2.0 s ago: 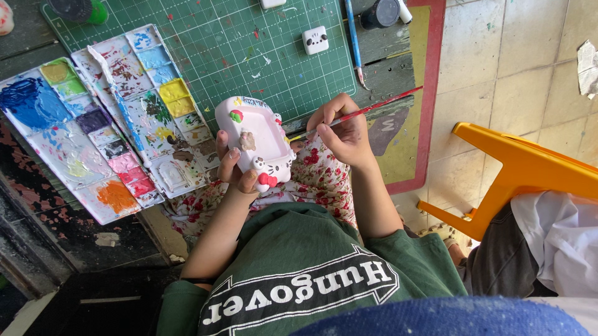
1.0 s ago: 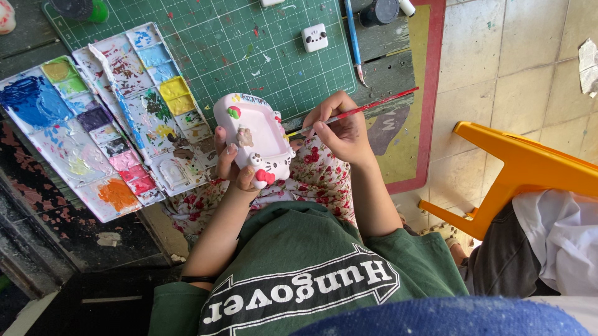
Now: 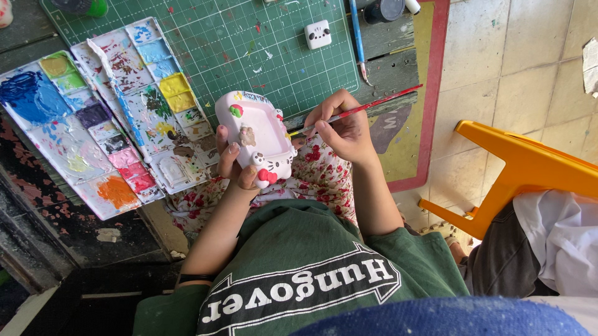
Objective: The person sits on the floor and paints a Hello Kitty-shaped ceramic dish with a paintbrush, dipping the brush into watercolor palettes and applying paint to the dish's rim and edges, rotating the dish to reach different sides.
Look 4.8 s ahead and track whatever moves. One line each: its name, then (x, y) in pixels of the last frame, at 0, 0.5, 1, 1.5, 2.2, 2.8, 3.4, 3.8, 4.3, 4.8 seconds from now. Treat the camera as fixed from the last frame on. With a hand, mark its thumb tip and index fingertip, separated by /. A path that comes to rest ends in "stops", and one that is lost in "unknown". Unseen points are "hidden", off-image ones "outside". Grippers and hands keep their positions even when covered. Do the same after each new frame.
pink Hello Kitty ceramic dish: (257, 134) (254, 137) (250, 114) (264, 110) (278, 100) (276, 100) (273, 98) (259, 86) (260, 78) (260, 78)
thin red-handled paintbrush: (355, 110) (363, 100) (380, 115) (365, 113) (356, 135) (351, 137) (349, 127) (351, 112) (366, 79) (320, 100)
left hand: (276, 157)/(252, 165) (301, 147)/(243, 164) (194, 135)/(240, 89) (203, 104)/(253, 80) (199, 103)/(248, 70) (245, 137)/(228, 89) (290, 138)/(229, 93) (290, 113)/(212, 82) (300, 140)/(250, 134) (303, 136)/(266, 140)
right hand: (319, 123)/(327, 115) (336, 104)/(344, 99) (360, 109)/(363, 102) (345, 92)/(334, 83) (349, 110)/(340, 98) (344, 112)/(336, 99) (340, 91)/(329, 74) (336, 75)/(320, 51) (358, 55)/(354, 54) (292, 91)/(300, 88)

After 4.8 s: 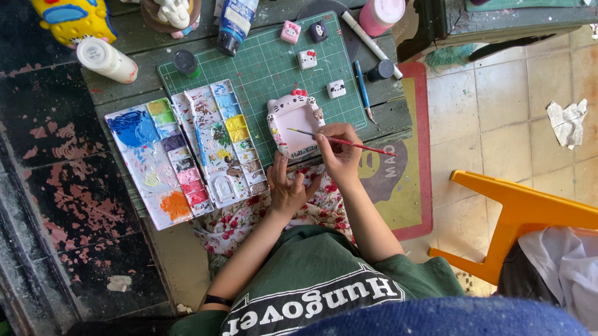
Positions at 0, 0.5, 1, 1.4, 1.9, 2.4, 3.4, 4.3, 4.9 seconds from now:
thin red-handled paintbrush: (341, 141) (330, 139) (328, 139) (330, 136) (329, 138) (332, 139) (327, 144) (329, 145) (333, 141)
right hand: (319, 134)/(325, 132) (304, 134)/(316, 133) (304, 136)/(316, 132) (305, 136)/(316, 131) (304, 137)/(313, 132) (307, 140)/(319, 135) (304, 137)/(313, 134) (306, 140)/(315, 137) (311, 134)/(321, 134)

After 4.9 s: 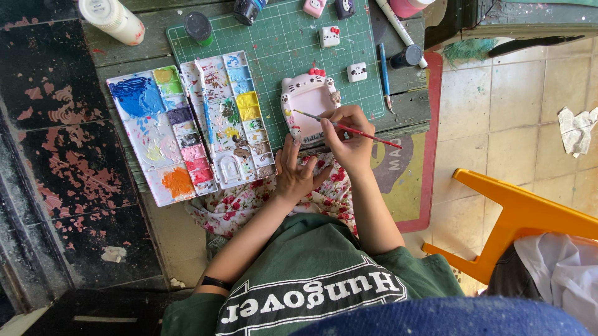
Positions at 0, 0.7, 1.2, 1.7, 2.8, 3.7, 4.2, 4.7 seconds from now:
thin red-handled paintbrush: (347, 129) (407, 119) (383, 129) (390, 147) (383, 109) (352, 173) stops
left hand: (336, 163)/(317, 151) (339, 179)/(307, 157) (280, 159)/(266, 144) (287, 150)/(310, 70) (305, 145)/(293, 66) (299, 146)/(277, 113) stops
right hand: (324, 120)/(334, 120) (394, 104)/(400, 106) (364, 117)/(367, 115) (382, 137)/(378, 138) (369, 103)/(367, 104) (327, 154)/(338, 157) stops

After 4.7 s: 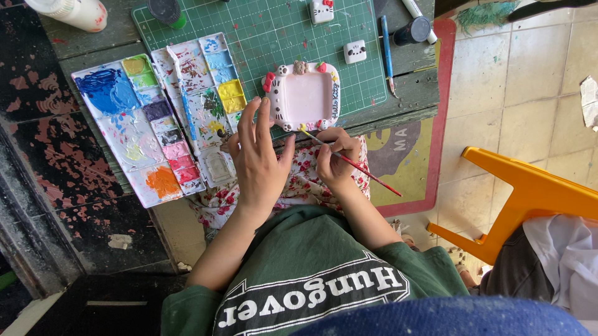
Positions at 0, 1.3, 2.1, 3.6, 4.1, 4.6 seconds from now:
thin red-handled paintbrush: (350, 162) (356, 157) (357, 156) (367, 146) (391, 132) (379, 58)
left hand: (291, 137)/(263, 103) (292, 139)/(263, 103) (293, 138)/(262, 103) (295, 140)/(264, 107) (319, 150)/(266, 116) (340, 169)/(273, 133)
right hand: (324, 142)/(335, 145) (329, 136)/(339, 140) (331, 139)/(340, 142) (345, 134)/(352, 135) (372, 122)/(376, 123) (361, 49)/(366, 52)

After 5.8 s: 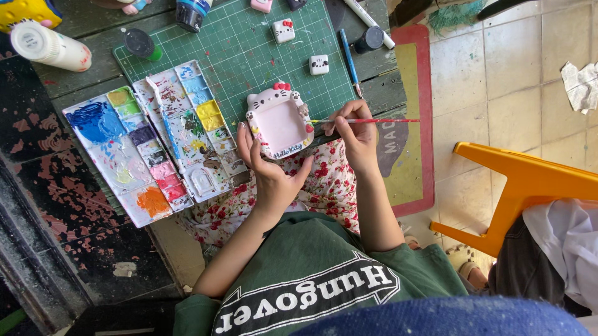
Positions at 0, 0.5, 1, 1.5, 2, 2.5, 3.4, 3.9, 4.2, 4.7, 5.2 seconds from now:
left hand: (310, 156)/(257, 137) (301, 150)/(267, 144) stops

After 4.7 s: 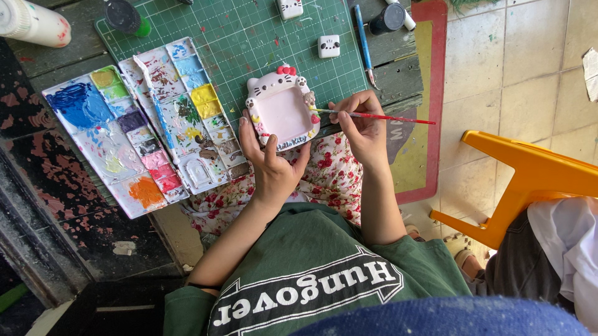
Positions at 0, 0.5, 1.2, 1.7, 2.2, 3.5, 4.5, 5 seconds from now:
thin red-handled paintbrush: (373, 116) (373, 116) (330, 80) (247, 55) (242, 38) (383, 102) stops
left hand: (306, 141)/(273, 134) (306, 141)/(272, 134) (276, 177)/(232, 155) (193, 175)/(152, 166) (195, 176)/(152, 167) (315, 160)/(276, 137) (316, 143)/(283, 130) (315, 143)/(282, 129)
right hand: (339, 112)/(351, 109) (340, 111)/(351, 108) (295, 85)/(299, 77) (212, 77)/(217, 68) (210, 65)/(220, 56) (353, 103)/(357, 101) (340, 103)/(348, 99) (340, 101)/(349, 98)

